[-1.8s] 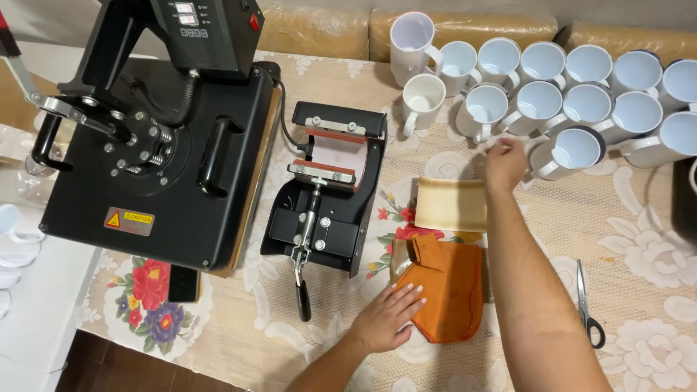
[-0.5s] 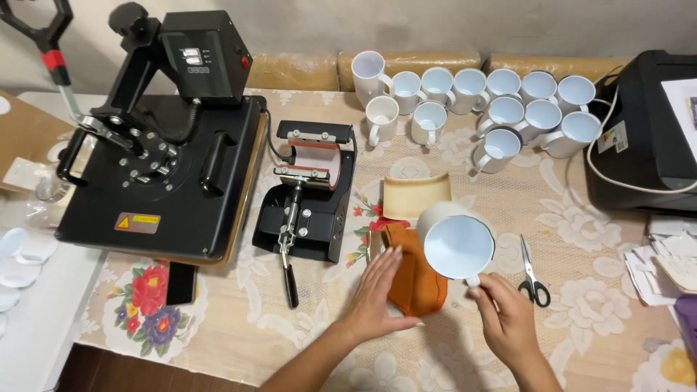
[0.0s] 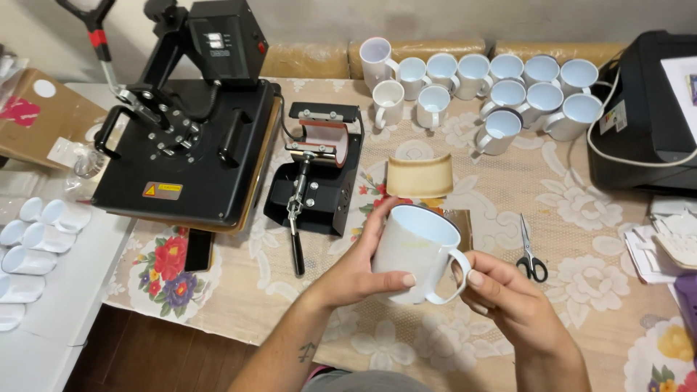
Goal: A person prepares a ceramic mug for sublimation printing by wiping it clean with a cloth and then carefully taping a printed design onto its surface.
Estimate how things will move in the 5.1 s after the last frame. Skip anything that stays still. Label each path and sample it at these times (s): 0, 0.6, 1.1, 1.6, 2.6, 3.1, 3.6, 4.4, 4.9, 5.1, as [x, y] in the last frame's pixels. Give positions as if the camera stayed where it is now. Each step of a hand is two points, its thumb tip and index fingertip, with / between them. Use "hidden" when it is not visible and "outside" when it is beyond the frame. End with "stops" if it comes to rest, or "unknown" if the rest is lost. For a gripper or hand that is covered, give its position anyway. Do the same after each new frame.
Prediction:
white ceramic mug: [415, 255] [425, 264] [406, 239] [353, 254] [401, 255] stops
orange cloth: [417, 254] [417, 254] [417, 254] [414, 245] [503, 278] [469, 265] [459, 297] [471, 302] [471, 297] [488, 327]
left hand: [410, 280]/[399, 198] [389, 255]/[450, 234] [426, 279]/[393, 206] [347, 254]/[341, 233] [408, 283]/[395, 236] [403, 241]/[407, 228] [371, 264]/[384, 269] [446, 320]/[443, 253] [412, 263]/[416, 247] [399, 290]/[379, 221]
right hand: [473, 276]/[452, 279] [434, 303]/[451, 282] [479, 256]/[502, 241] [399, 237]/[418, 228] [521, 243]/[495, 232] [511, 251]/[490, 243] [535, 306]/[533, 306] [467, 272]/[445, 263] [463, 287]/[466, 272] [488, 298]/[466, 289]

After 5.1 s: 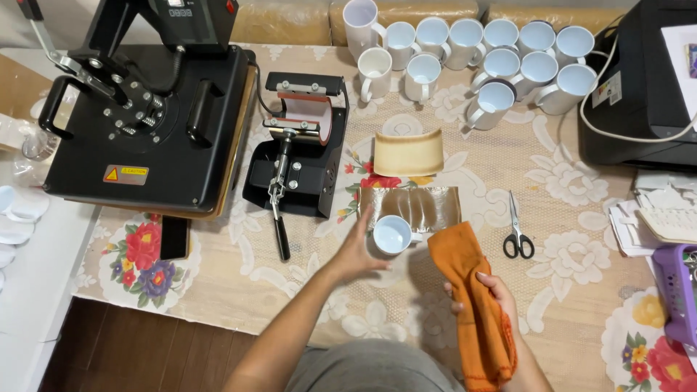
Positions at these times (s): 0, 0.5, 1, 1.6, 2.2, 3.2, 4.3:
white ceramic mug: [392, 235] [396, 237] [402, 260] [401, 239] [407, 225] [432, 279] [428, 253]
orange cloth: [477, 303] [460, 287] [477, 263] [447, 298] [640, 278] [545, 267] [531, 269]
left hand: [390, 273]/[369, 201] [403, 263]/[386, 218] [405, 285]/[412, 234] [393, 258]/[420, 225] [420, 242]/[388, 195] [438, 299]/[425, 231] [416, 270]/[450, 228]
right hand: [479, 276]/[456, 268] [457, 271]/[442, 268] [429, 275]/[427, 270] [408, 260]/[402, 261] [639, 272]/[641, 246] [498, 244]/[492, 215] [442, 277]/[415, 260]

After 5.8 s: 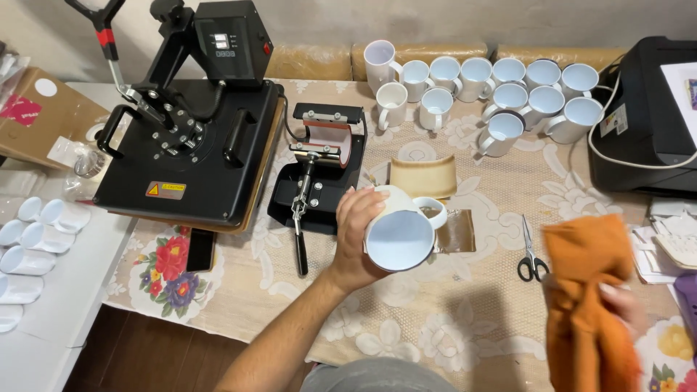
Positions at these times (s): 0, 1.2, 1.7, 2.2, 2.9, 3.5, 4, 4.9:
white ceramic mug: [399, 231] [425, 291] [426, 292] [426, 292] [429, 276] [421, 263] [406, 264] [394, 300]
orange cloth: [588, 303] [490, 258] [495, 253] stops
glossy brown sheet: [452, 231] [452, 231] [407, 191] [401, 191] [351, 209] [268, 188] [308, 201] [399, 253]
left hand: [413, 252]/[378, 209] [413, 311]/[419, 266] [379, 244]/[365, 237] [382, 253]/[379, 250] [389, 290]/[387, 293] [395, 274]/[383, 254] [401, 298]/[393, 232] [383, 299]/[355, 267]
right hand: [602, 287]/[591, 283] [482, 259]/[509, 236] [462, 245]/[481, 230] [466, 255]/[472, 242] [453, 287]/[452, 289] [448, 266]/[441, 279] [437, 277]/[435, 272] [446, 331]/[444, 317]

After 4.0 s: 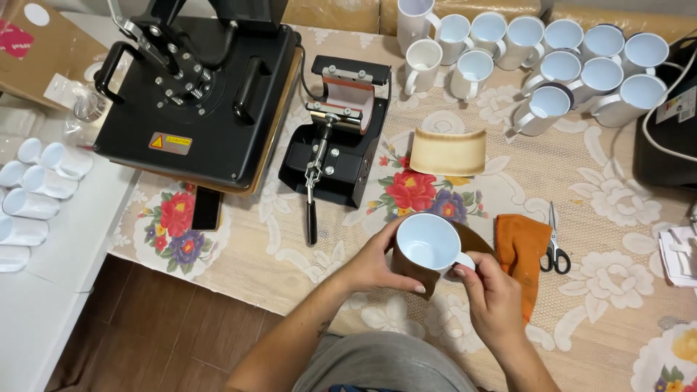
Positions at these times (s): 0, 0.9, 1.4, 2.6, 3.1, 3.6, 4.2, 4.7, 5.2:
white ceramic mug: [426, 250] [419, 298] [418, 282] [419, 269] [467, 281] [460, 283] [446, 244] [432, 236] [424, 233]
glossy brown sheet: [419, 270] [470, 278] [461, 259] [487, 281] [504, 290] [516, 298] [481, 277] [445, 259] [446, 269]
left hand: [420, 289]/[415, 215] [410, 300]/[382, 262] [455, 330]/[373, 244] [421, 327]/[439, 224] [419, 271]/[440, 251] [437, 284]/[452, 277] [451, 292]/[409, 207] [431, 250]/[431, 202] [437, 271]/[428, 205]
right hand: [460, 268]/[457, 262] [476, 340]/[473, 320] [463, 319]/[471, 309] [456, 313]/[474, 300] [488, 317]/[479, 318] [486, 320]/[473, 318] [482, 253]/[495, 243] [456, 266]/[466, 250] [454, 272]/[472, 250]

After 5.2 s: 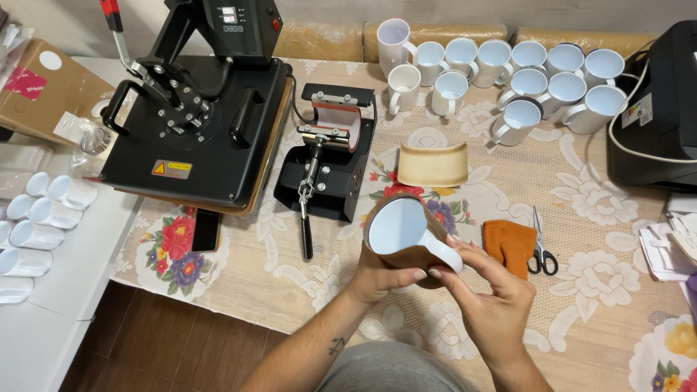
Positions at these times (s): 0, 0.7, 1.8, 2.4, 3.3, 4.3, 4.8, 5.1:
white ceramic mug: [407, 237] [411, 269] [454, 256] [472, 226] [428, 271] [419, 325] [418, 321] [415, 312]
glossy brown sheet: [414, 257] [432, 290] [452, 274] [465, 233] [442, 232] [470, 352] [471, 352] [467, 331]
curved beige paper sheet: [432, 166] [432, 166] [435, 166] [440, 184] [426, 230] [435, 289] [435, 286] [433, 278]
left hand: [420, 271]/[410, 211] [413, 318]/[417, 227] [411, 175]/[390, 177] [413, 215]/[414, 214] [426, 319]/[427, 226] [419, 324]/[417, 278] [418, 320]/[414, 276] [416, 321]/[408, 260]
right hand: [436, 270]/[450, 249] [453, 290]/[465, 275] [477, 276]/[487, 267] [488, 246]/[497, 240] [463, 300]/[474, 289] [486, 339]/[482, 342] [470, 339]/[481, 339] [472, 330]/[480, 336]

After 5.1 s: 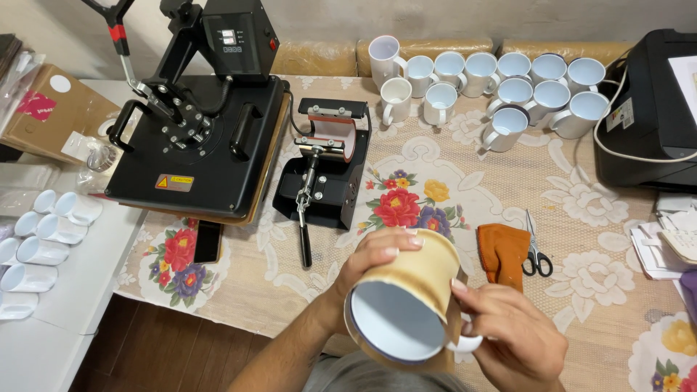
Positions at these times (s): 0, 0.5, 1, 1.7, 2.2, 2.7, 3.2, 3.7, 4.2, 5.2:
white ceramic mug: [403, 305] [398, 259] [400, 258] [434, 249] [422, 249] [388, 193] [382, 151] [368, 145] [364, 146] [362, 141]
glossy brown sheet: [452, 321] [361, 252] [419, 299] [448, 262] [435, 258] [389, 208] [373, 143] [359, 137] stops
curved beige paper sheet: [415, 269] [435, 231] [438, 249] [450, 232] [436, 235] [403, 186] [384, 163] [372, 158] [371, 160] [369, 152]
left hand: [403, 312]/[393, 254] [416, 303]/[387, 217] [411, 308]/[404, 236] [404, 275]/[406, 275] [402, 279]/[404, 277] [335, 272]/[327, 256] [290, 248]/[284, 251] [293, 253]/[290, 257] stops
right hand: [458, 322]/[466, 327] [448, 295]/[460, 288] [437, 313]/[459, 292] [459, 283]/[455, 284] [444, 273]/[444, 276] [406, 210]/[413, 201] [393, 157]/[396, 144] [377, 150]/[380, 142] [376, 154]/[378, 146] [367, 142]/[373, 133]

